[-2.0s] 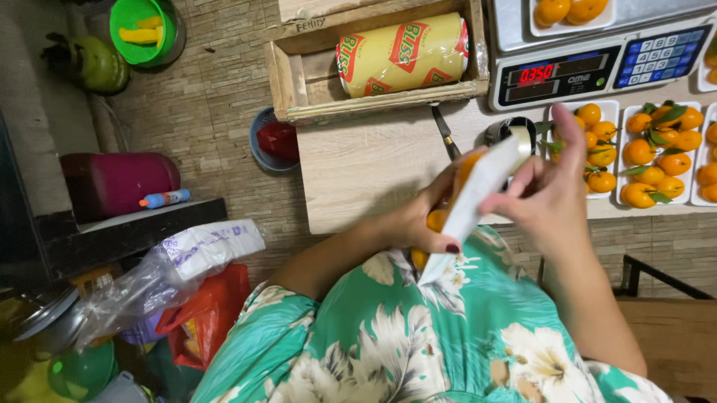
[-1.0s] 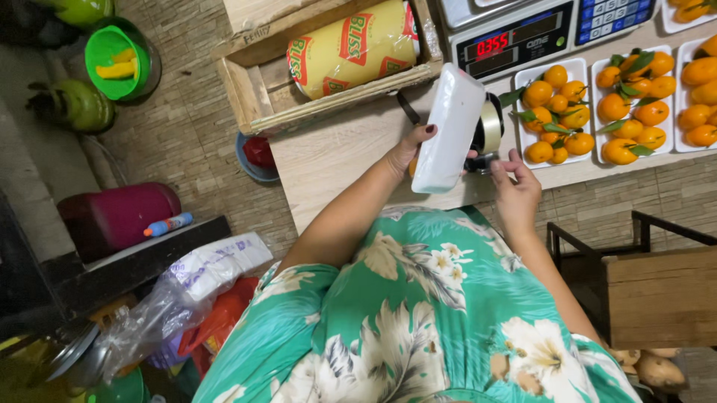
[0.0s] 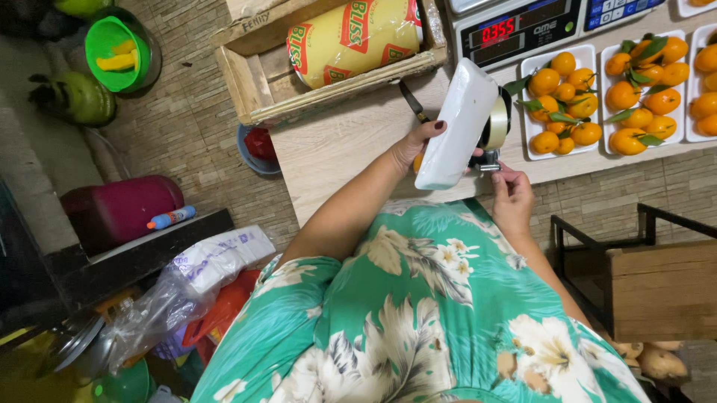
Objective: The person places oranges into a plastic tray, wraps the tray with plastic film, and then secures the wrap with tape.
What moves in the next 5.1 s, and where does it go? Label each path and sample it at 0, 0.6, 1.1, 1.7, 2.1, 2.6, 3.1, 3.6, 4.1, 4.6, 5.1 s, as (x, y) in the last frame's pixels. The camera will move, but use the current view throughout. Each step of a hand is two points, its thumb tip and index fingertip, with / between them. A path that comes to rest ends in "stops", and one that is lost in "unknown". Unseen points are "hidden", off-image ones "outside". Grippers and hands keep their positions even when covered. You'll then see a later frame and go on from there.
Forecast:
wrapped white tray of larger oranges: (456, 125) (454, 151) (443, 164) (430, 141) (457, 170) (429, 122) (444, 132) (446, 137) (437, 149) (460, 161) (439, 144)
left hand: (448, 123)/(475, 132) (454, 166)/(450, 104) (446, 185)/(442, 109) (400, 143)/(469, 148) (387, 84)/(454, 98) (415, 107)/(438, 102) (441, 104)/(467, 111) (439, 108)/(466, 115) (425, 140)/(450, 128) (469, 170)/(478, 93) (440, 151)/(451, 122)
right hand: (497, 172)/(499, 175) (481, 215)/(543, 141) (434, 222)/(481, 134) (511, 162)/(544, 129) (508, 152)/(492, 126) (500, 159)/(519, 160) (491, 166)/(505, 156) (513, 175)/(515, 179) (528, 175)/(530, 177) (473, 145)/(545, 78) (545, 137)/(568, 137)

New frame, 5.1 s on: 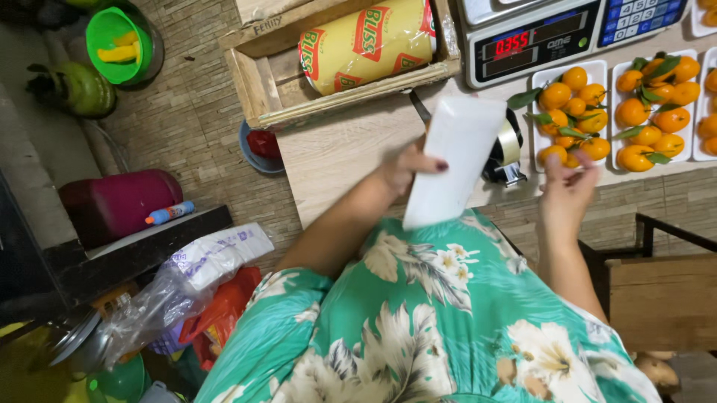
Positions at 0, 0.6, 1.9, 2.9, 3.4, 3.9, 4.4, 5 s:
wrapped white tray of larger oranges: (453, 160) (450, 145) (463, 162) (605, 45) outside outside stops
white tray of small leafy oranges: (570, 115) (570, 115) (570, 115) (570, 115) (570, 115) (570, 115) (577, 118) (589, 147)
left hand: (455, 169)/(465, 139) (455, 142)/(476, 126) (480, 171)/(471, 105) (504, 130)/(479, 44) (414, 159)/(406, 126) (537, 94)/(547, 72) (569, 80)/(567, 72) (560, 105)/(580, 93)
right hand: (555, 153)/(577, 153) (526, 171)/(525, 166) (452, 212)/(508, 142) (673, 113)/(634, 64) outside (640, 142)/(632, 148) (570, 162)/(578, 161) (582, 199)/(596, 193)

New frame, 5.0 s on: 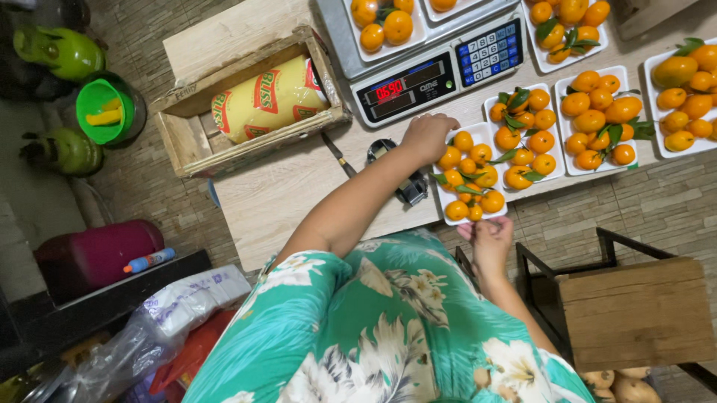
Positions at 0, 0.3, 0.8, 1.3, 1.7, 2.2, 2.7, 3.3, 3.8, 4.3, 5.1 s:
white tray of small leafy oranges: (468, 174) (442, 171) (298, 197) stops
black tape dispenser: (401, 176) (401, 176) (401, 176) (389, 166) (414, 155) stops
left hand: (440, 139)/(457, 128) (396, 141)/(415, 125) (263, 187)/(274, 172) (270, 183)/(270, 165) (266, 209)/(247, 193) (285, 215)/(285, 201) (290, 212)/(282, 193) (293, 212)/(286, 194) (299, 186)/(293, 160) (300, 191)/(301, 161) (280, 201)/(274, 188)
right hand: (479, 221)/(492, 214) (480, 223)/(494, 210) (336, 218)/(344, 213) (361, 177)/(386, 127) (360, 169)/(368, 155) (356, 189)/(350, 180) (313, 182)/(304, 165) (315, 174)/(305, 160) (310, 179)/(304, 162) (309, 177)/(307, 164) (329, 228)/(319, 210)

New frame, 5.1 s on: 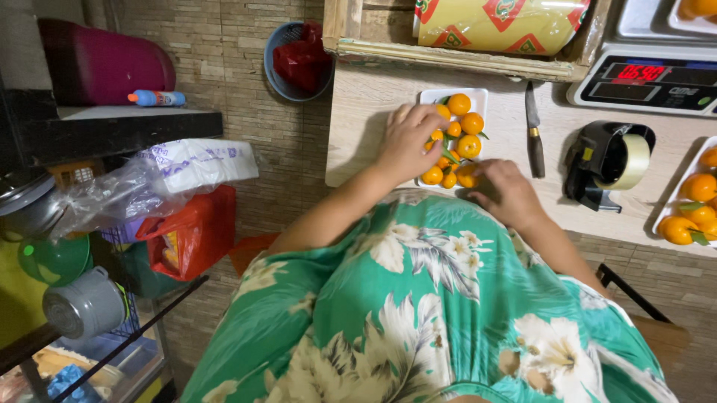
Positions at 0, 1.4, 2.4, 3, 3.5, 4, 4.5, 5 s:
left hand: (441, 143)/(447, 126) (448, 175)/(449, 153) (428, 156)/(435, 134) (437, 159)/(428, 133) (438, 152)/(431, 139) (416, 117)/(421, 107) (417, 123)/(419, 113) (423, 129)/(423, 120)
right hand: (470, 195)/(473, 173) (456, 148)/(461, 139) (450, 173)/(454, 161) (451, 171)/(451, 164) (450, 174)/(453, 164) (479, 144)/(482, 140) (483, 172)/(485, 164) (480, 173)/(482, 163)

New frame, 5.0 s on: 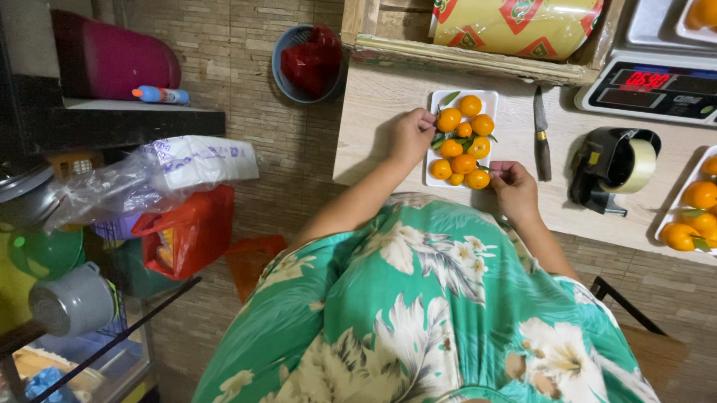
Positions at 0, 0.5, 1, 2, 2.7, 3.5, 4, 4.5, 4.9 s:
white tray of small leafy oranges: (462, 140) (462, 137) (471, 127) stops
yellow and red roll of plastic film: (516, 26) (516, 26) (516, 26) (520, 9) (518, 17) (508, 22) stops
left hand: (434, 129)/(434, 121) (428, 138)/(430, 125) (441, 164)/(437, 140) (477, 17)/(472, 18) (451, 222)/(444, 219) (432, 190)/(426, 178) (428, 197)/(431, 163) (432, 155)/(431, 149) (430, 154)/(420, 159)
right hand: (489, 175)/(491, 165) (485, 176)/(488, 165) (500, 191)/(499, 183) (584, 14)/(586, 14) (602, 250)/(601, 243) (482, 200)/(490, 193) (485, 210)/(491, 170) (495, 160)/(506, 155) (496, 156)/(495, 142)

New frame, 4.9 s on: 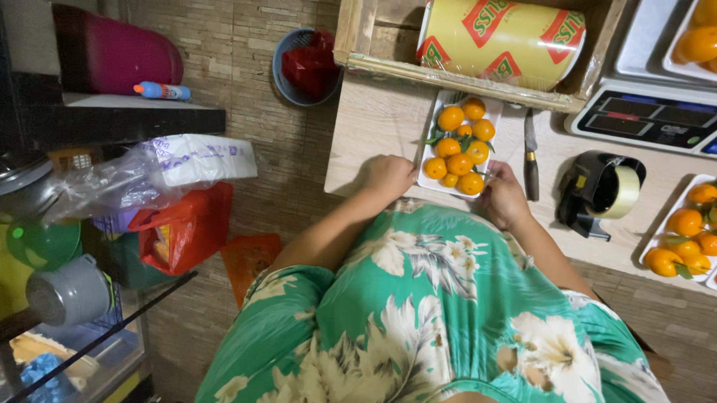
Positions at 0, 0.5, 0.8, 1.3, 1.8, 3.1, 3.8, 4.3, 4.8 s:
white tray of small leafy oranges: (459, 144) (459, 145) (459, 145) (460, 144) (468, 154) outside outside outside outside
knife with dark handle: (530, 154) (530, 154) (530, 154) (530, 154) (530, 154) (530, 154) (527, 158) (509, 155) (494, 41)
left hand: (418, 172)/(408, 177) (416, 166)/(405, 162) (410, 141)/(395, 168) (420, 124)/(435, 114) (404, 148)/(431, 128) outside outside outside outside
right hand: (484, 177)/(484, 162) (484, 177)/(488, 159) (495, 177)/(489, 160) (544, 144)/(493, 128) (505, 149)/(490, 143) outside (521, 167)/(549, 145) (520, 158)/(526, 145) (498, 40)/(510, 24)

